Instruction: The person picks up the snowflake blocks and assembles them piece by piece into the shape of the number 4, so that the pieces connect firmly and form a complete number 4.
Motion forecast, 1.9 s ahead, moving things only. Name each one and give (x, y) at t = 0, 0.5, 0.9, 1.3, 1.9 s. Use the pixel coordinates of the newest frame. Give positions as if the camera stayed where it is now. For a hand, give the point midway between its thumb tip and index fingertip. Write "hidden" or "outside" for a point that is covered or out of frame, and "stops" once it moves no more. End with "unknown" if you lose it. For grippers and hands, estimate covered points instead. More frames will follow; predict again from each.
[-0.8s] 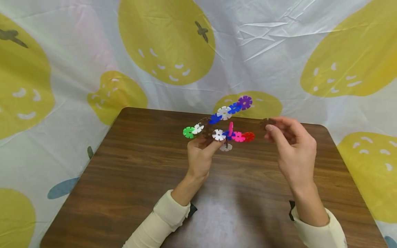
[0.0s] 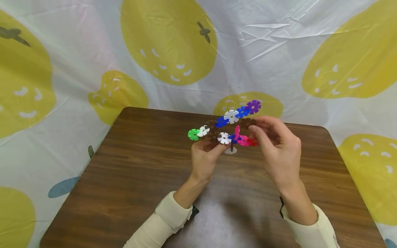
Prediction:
brown snowflake block: (247, 124) (241, 125) (238, 126) (240, 127) (241, 131)
right hand: (252, 124) (245, 126) (242, 127) (251, 124) (257, 117)

